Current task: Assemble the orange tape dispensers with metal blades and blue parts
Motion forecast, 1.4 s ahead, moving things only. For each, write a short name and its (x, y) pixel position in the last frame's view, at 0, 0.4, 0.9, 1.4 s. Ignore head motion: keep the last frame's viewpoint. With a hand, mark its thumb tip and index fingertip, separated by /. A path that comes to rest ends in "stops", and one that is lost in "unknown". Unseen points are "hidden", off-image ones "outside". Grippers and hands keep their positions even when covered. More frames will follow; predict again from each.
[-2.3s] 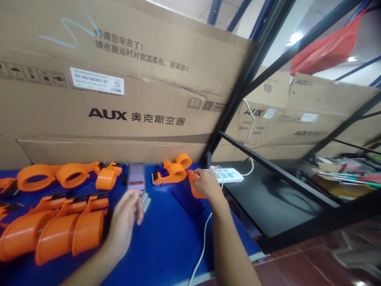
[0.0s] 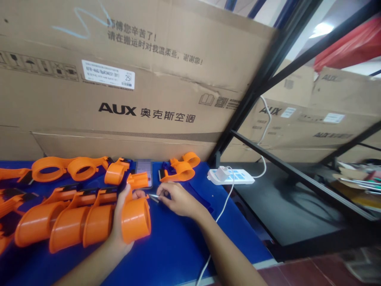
metal blade: (154, 197) (163, 181) (165, 175) (163, 176)
right hand: (162, 195)/(159, 196) (169, 175)/(169, 173) (168, 176)/(171, 171) (166, 177)/(169, 175)

